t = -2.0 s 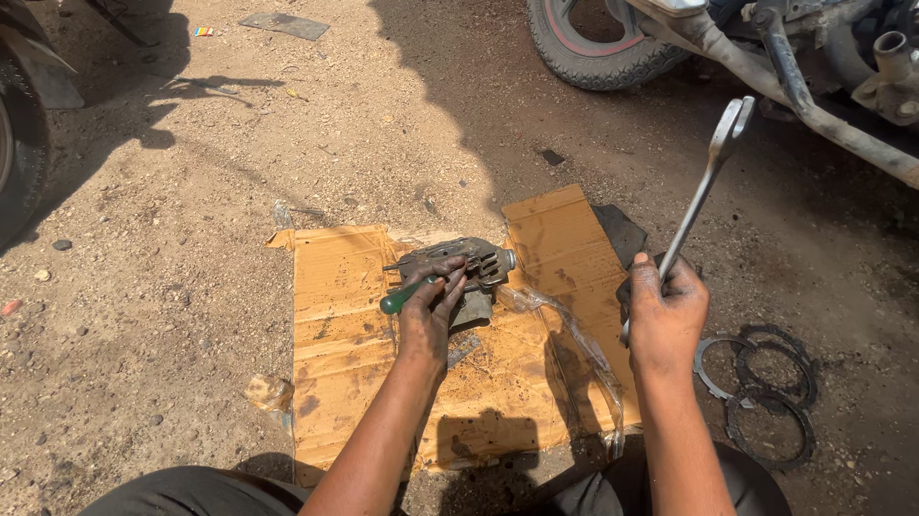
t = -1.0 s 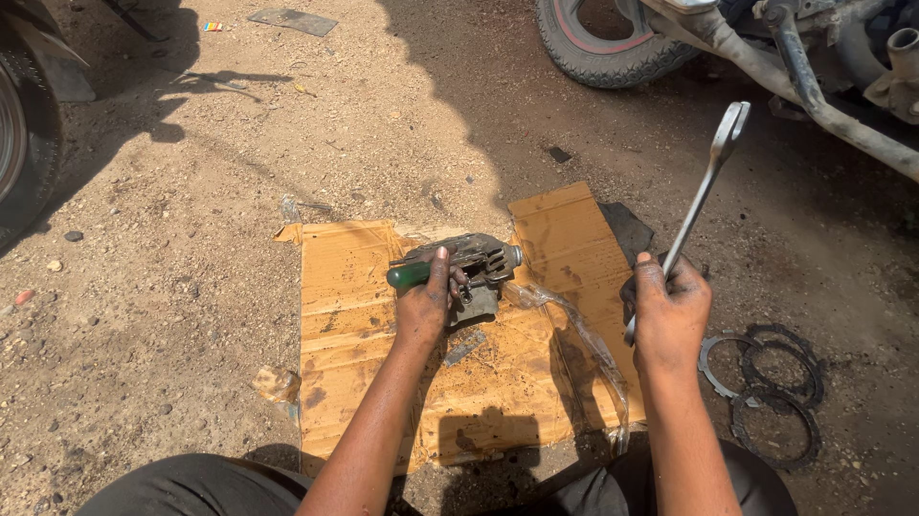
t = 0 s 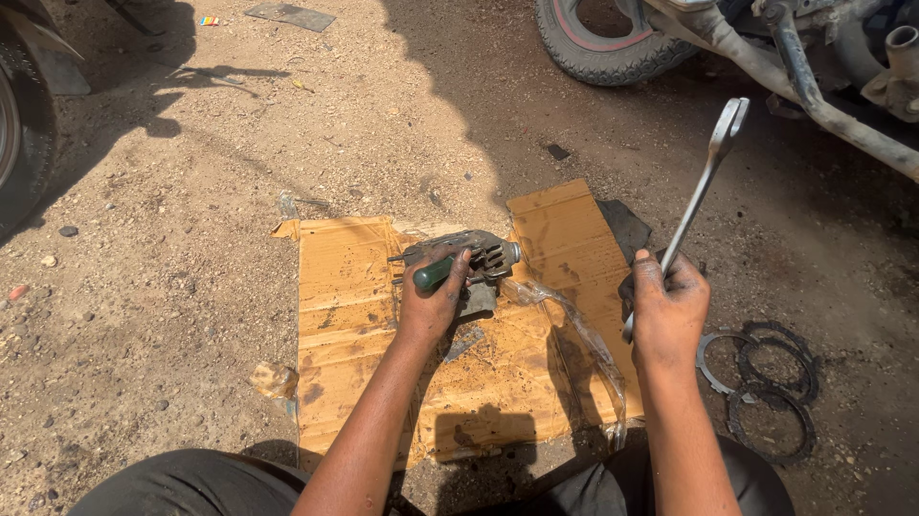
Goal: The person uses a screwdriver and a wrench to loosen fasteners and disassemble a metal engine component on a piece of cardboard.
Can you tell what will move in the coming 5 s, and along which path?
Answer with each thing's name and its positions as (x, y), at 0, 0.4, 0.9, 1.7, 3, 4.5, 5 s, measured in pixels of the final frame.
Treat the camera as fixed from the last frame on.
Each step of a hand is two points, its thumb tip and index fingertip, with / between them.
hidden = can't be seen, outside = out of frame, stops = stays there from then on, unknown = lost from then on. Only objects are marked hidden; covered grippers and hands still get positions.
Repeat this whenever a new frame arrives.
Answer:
silver open-end wrench: (689, 214) (690, 218) (706, 235) (542, 322) (433, 270) stops
green-handled screwdriver: (438, 272) (473, 288) (410, 277) (458, 277) (506, 269) (473, 247) hidden
finned metal engine cylinder head: (470, 268) (470, 268) (470, 268) (470, 268) (443, 264) (434, 265) (426, 273)
left hand: (469, 256)/(469, 260) (492, 272)/(483, 264) (435, 241)/(453, 268) (484, 316)/(458, 316) (422, 277)/(422, 253) stops
right hand: (642, 256)/(637, 279) (639, 253)/(637, 277) (638, 258)/(633, 280) (535, 292)/(546, 252) (568, 243)/(559, 245) (537, 196)/(512, 212) (417, 170)/(418, 193)

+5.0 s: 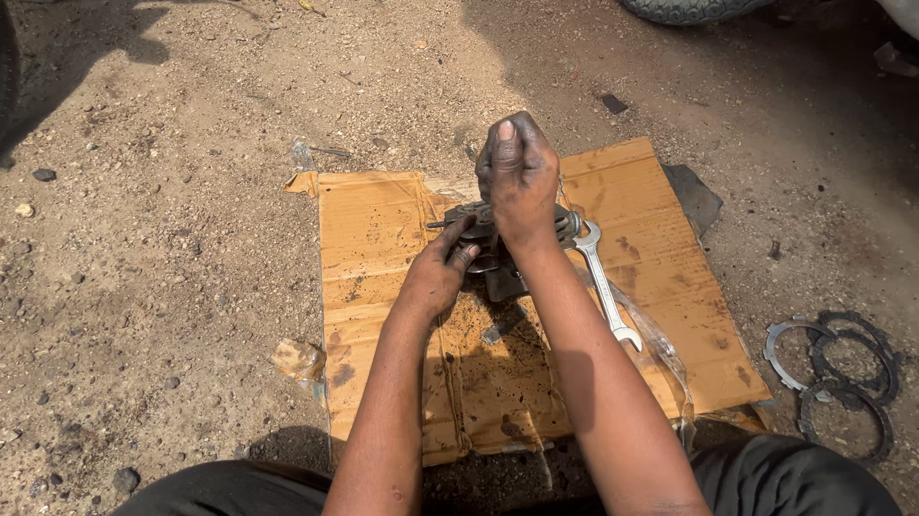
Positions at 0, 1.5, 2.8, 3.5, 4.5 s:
green-handled screwdriver: hidden (503, 226) (513, 182) (521, 201) (517, 204)
right hand: (504, 126)/(495, 153) (523, 122)/(511, 156) (551, 84)/(532, 115) (573, 104)/(548, 133) (568, 110)/(544, 141)

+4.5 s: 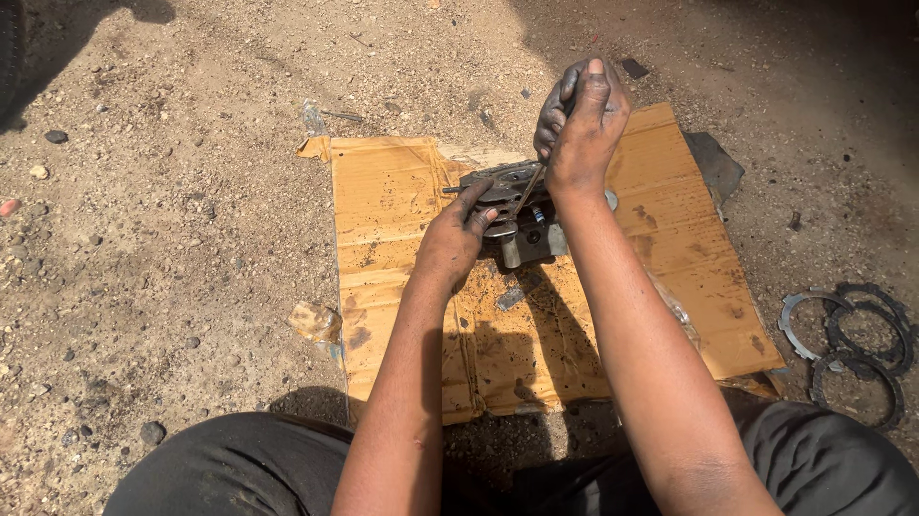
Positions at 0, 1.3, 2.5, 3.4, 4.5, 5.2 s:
green-handled screwdriver: (543, 165) (565, 182) (595, 217) (620, 213) (592, 219) (588, 216)
right hand: (602, 63)/(573, 97) (653, 117)/(622, 133) (710, 198)/(672, 200) (741, 206)/(694, 200) (688, 206)/(663, 201) (674, 191)/(655, 198)

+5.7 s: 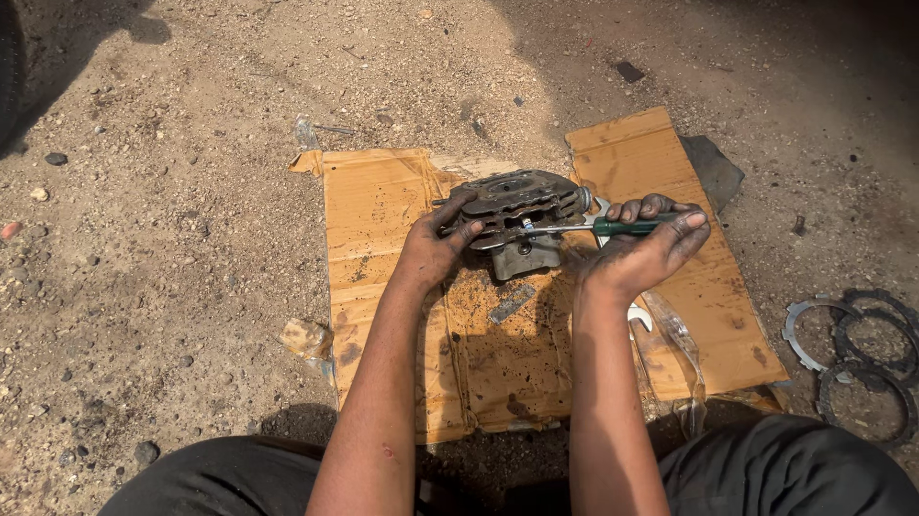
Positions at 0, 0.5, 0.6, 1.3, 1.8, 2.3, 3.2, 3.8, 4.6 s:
green-handled screwdriver: (595, 226) (578, 223) (576, 222) (574, 217) (593, 223) (602, 201) (594, 256) (581, 263) (558, 268)
right hand: (701, 217)/(674, 215) (658, 198)/(649, 198) (658, 193)/(647, 194) (638, 186)/(634, 197) (629, 236)/(617, 245) (614, 218)/(617, 225) (607, 293)/(600, 258) (598, 275)/(587, 263) (567, 302)/(569, 282)

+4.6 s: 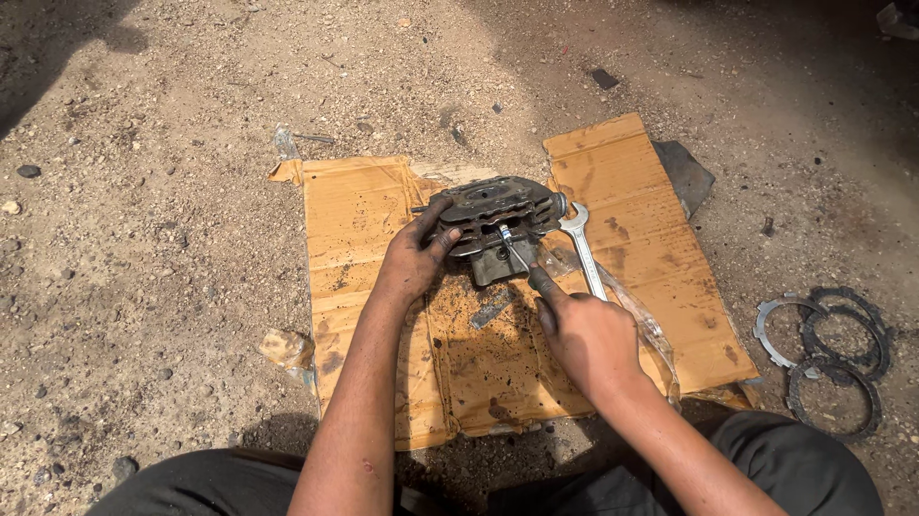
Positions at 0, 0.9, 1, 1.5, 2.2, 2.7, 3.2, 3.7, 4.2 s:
right hand: (543, 309)/(545, 290) (560, 284)/(551, 266) (557, 276)/(550, 260) (550, 290)/(547, 264) (543, 290)/(542, 270) (559, 298)/(554, 273) (545, 304)/(556, 304) (541, 291)/(526, 262) (541, 284)/(536, 264)

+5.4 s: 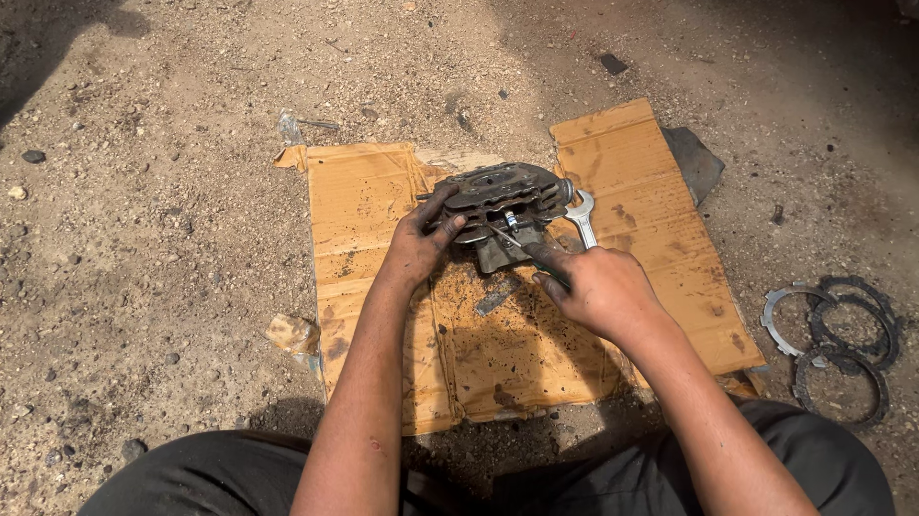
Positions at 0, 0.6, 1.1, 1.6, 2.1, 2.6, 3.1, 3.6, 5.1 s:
green-handled screwdriver: (534, 258) (507, 271) (516, 258) (503, 243) (508, 261) (518, 250) (492, 261) (481, 252) (568, 237)
left hand: (465, 222)/(458, 188) (466, 218)/(458, 183) (463, 219)/(453, 186) (462, 211)/(453, 176) (461, 212)/(450, 176) (464, 216)/(450, 192) (465, 211)/(453, 180) (467, 212)/(452, 179) (478, 205)/(466, 176)
right hand: (547, 285)/(544, 262) (500, 289)/(505, 255) (522, 282)/(527, 261) (509, 289)/(508, 239) (504, 282)/(510, 238) (523, 257)/(509, 238) (481, 278)/(489, 248) (463, 260)/(482, 238) (574, 261)/(570, 230)

